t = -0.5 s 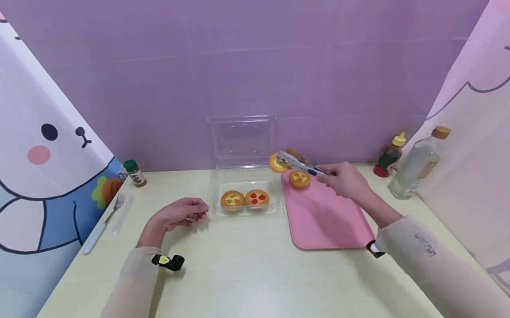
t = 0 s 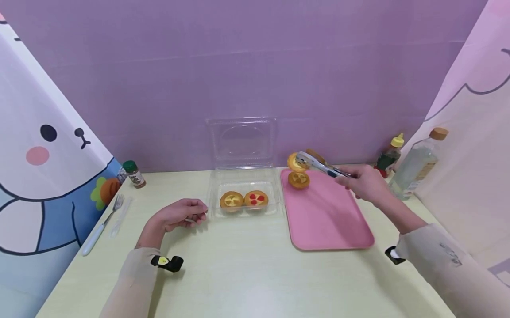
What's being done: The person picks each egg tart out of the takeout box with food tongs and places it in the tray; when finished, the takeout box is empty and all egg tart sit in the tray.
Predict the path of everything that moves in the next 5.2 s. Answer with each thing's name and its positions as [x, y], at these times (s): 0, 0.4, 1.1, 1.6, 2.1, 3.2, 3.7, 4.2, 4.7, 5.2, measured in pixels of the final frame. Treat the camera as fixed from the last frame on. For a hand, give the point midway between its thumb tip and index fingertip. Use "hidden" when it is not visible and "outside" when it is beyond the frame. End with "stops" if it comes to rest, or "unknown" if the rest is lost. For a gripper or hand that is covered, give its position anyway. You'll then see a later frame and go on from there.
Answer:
metal food tongs: [323, 165] [336, 168] [346, 178] [345, 181] [344, 181] [344, 182] [344, 181] [343, 182] [347, 174] [319, 171]
egg tart with dark berries: [298, 163] [311, 164] [324, 174] [322, 179] stops
right hand: [335, 176] [347, 179] [358, 189] [355, 191] [354, 192] [355, 193] [355, 192] [355, 192] [356, 185] [329, 179]

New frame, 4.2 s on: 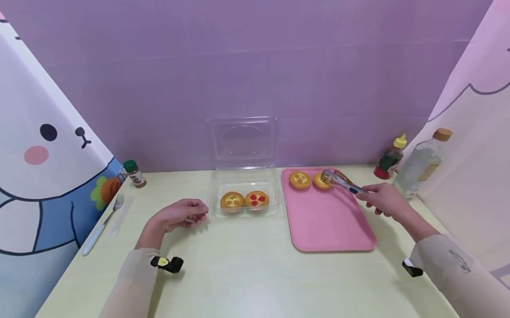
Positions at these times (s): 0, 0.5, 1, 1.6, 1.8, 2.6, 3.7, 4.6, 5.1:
metal food tongs: [345, 183] [349, 175] [320, 172] [275, 187] [267, 189] [257, 194] [252, 194] stops
right hand: [357, 194] [358, 186] [331, 179] [288, 189] [279, 192] [266, 194] [261, 195] stops

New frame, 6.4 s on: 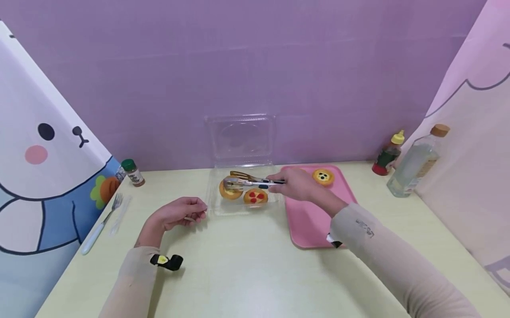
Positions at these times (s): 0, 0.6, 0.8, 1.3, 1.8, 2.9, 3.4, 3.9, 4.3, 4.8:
metal food tongs: [253, 182] [265, 174] [269, 173] [266, 175] [287, 170] [328, 189] [328, 196] stops
egg tart with yellow fruit: [231, 188] [241, 181] [246, 180] [242, 185] [260, 175] [301, 193] [302, 199] stops
right hand: [266, 185] [278, 179] [283, 178] [279, 180] [298, 176] [345, 198] [345, 204] stops

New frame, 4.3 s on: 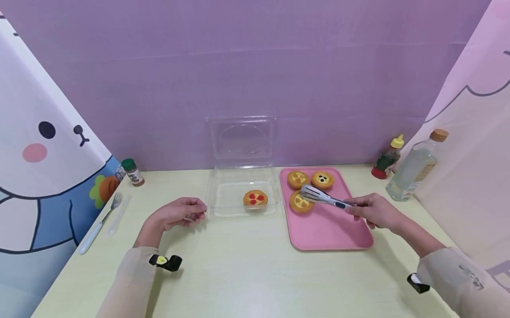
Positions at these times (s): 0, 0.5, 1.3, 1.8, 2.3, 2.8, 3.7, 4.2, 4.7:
metal food tongs: [328, 198] [328, 198] [327, 198] [327, 196] [328, 192] [324, 183] [281, 188] [277, 192] [276, 193]
right hand: [344, 208] [343, 208] [343, 206] [343, 205] [345, 202] [340, 192] [294, 193] [290, 196] [288, 196]

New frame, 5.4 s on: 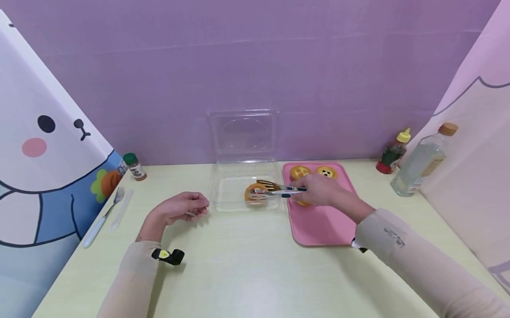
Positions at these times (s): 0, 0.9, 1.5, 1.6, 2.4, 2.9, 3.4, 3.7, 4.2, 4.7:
metal food tongs: [277, 190] [276, 191] [276, 190] [276, 190] [280, 183] [293, 176] [316, 173] [333, 175] [357, 186] [357, 196]
egg tart with red fruit: [257, 194] [256, 194] [255, 193] [255, 193] [257, 183] [269, 176] [290, 170] [308, 170] [328, 179] [331, 191]
right hand: [289, 195] [288, 196] [288, 195] [288, 195] [293, 188] [309, 183] [333, 181] [349, 185] [372, 197] [373, 205]

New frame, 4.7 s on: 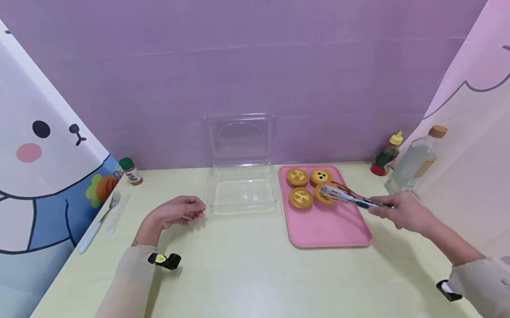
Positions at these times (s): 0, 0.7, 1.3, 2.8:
metal food tongs: [352, 198] [351, 200] [350, 200] [383, 195]
right hand: [368, 207] [366, 210] [365, 209] [397, 203]

